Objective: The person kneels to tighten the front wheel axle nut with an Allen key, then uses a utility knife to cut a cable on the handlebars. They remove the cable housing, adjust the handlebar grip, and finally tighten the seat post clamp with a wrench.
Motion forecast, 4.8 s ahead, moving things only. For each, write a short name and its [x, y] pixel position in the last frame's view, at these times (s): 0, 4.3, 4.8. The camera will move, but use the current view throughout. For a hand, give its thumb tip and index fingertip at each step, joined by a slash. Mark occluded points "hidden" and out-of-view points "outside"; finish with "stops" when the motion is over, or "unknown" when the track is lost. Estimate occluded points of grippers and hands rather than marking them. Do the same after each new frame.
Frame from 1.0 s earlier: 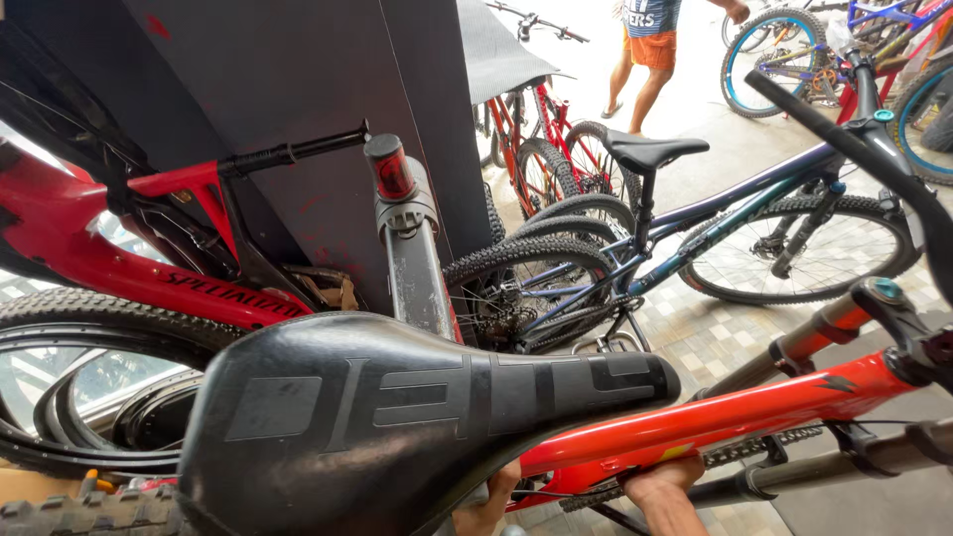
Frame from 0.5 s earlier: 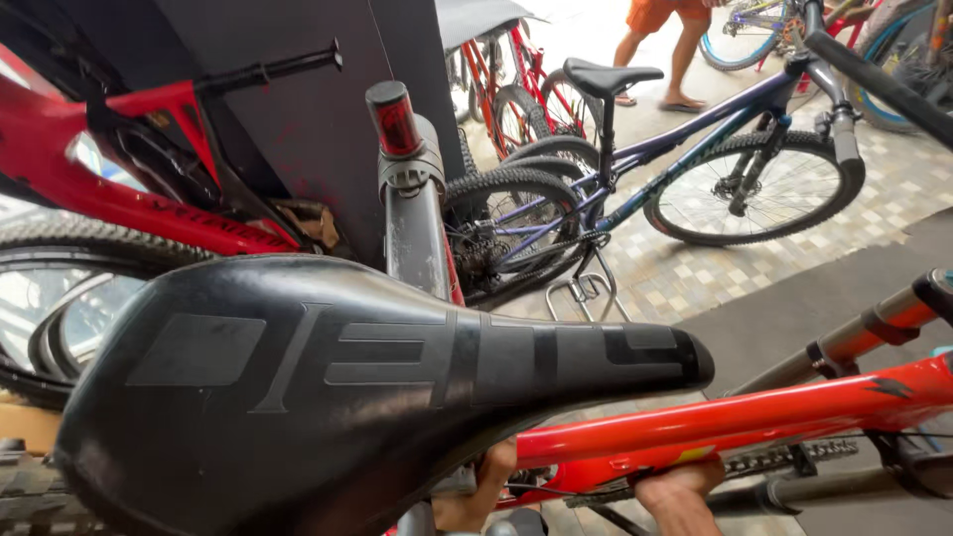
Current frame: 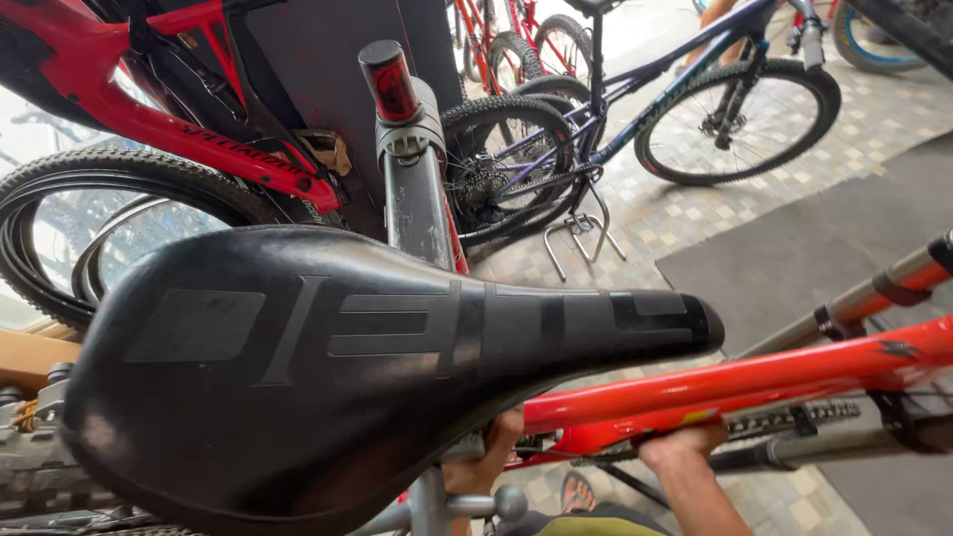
red mountain bike: [633, 414] [601, 409] [597, 439]
left hand: [504, 399]/[508, 398] outside outside

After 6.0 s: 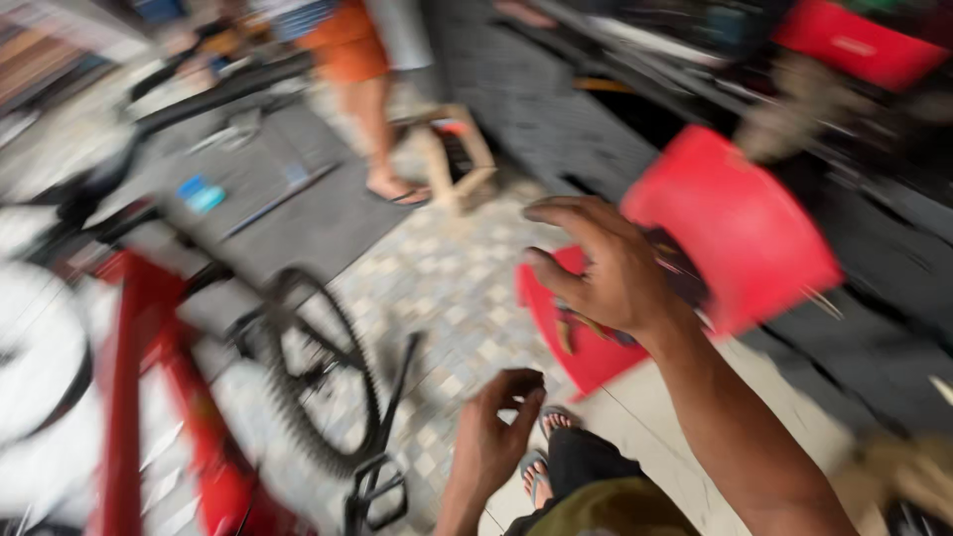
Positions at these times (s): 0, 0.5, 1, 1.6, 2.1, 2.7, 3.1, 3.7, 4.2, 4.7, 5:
yellow folding Allen key set: hidden outside outside outside outside [483, 347] [343, 303] [295, 198] outside outside outside
left hand: [536, 390]/[534, 372] [931, 384]/[931, 370] outside outside/[941, 358] [778, 328]/[754, 284] [494, 351]/[457, 300] [377, 307]/[309, 278] [247, 182]/[243, 194] [240, 55]/outside [202, 3]/outside [218, 3]/outside
right hand: [533, 256]/[534, 214] outside outside outside [826, 281]/[801, 234] [497, 236]/[430, 294] [374, 243]/[348, 278] [342, 215]/[332, 209] outside outside outside

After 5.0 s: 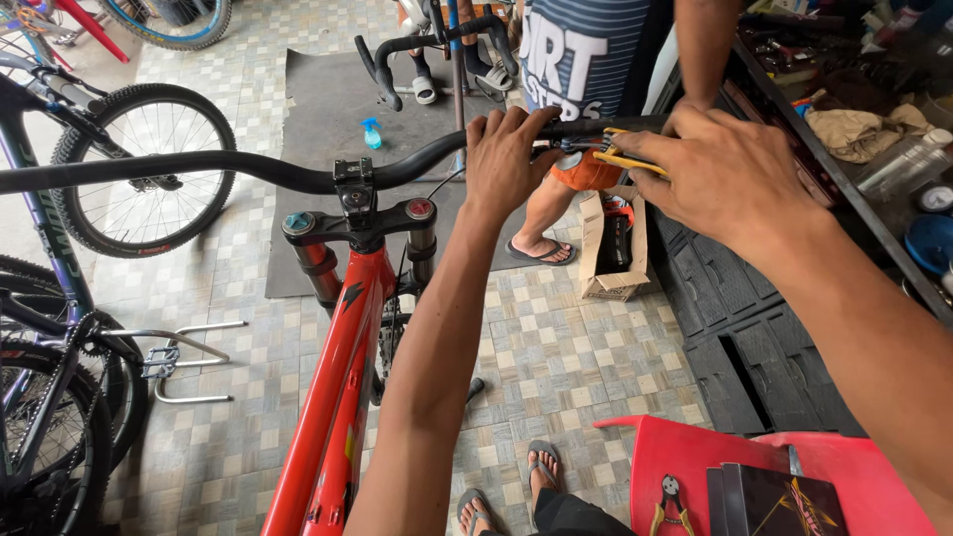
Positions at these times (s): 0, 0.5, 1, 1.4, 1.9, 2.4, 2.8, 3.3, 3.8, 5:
yellow folding Allen key set: [633, 153] [606, 146] [604, 137] [582, 139] [601, 128] [620, 117] [635, 108] hidden hidden hidden
right hand: [639, 181]/[623, 139] [612, 177]/[594, 143] [610, 159]/[588, 145] [600, 162]/[601, 153] [579, 185]/[583, 154] [576, 179]/[587, 136] [596, 158]/[604, 136] [594, 172]/[588, 147] [588, 179]/[578, 138] [594, 176]/[604, 166]

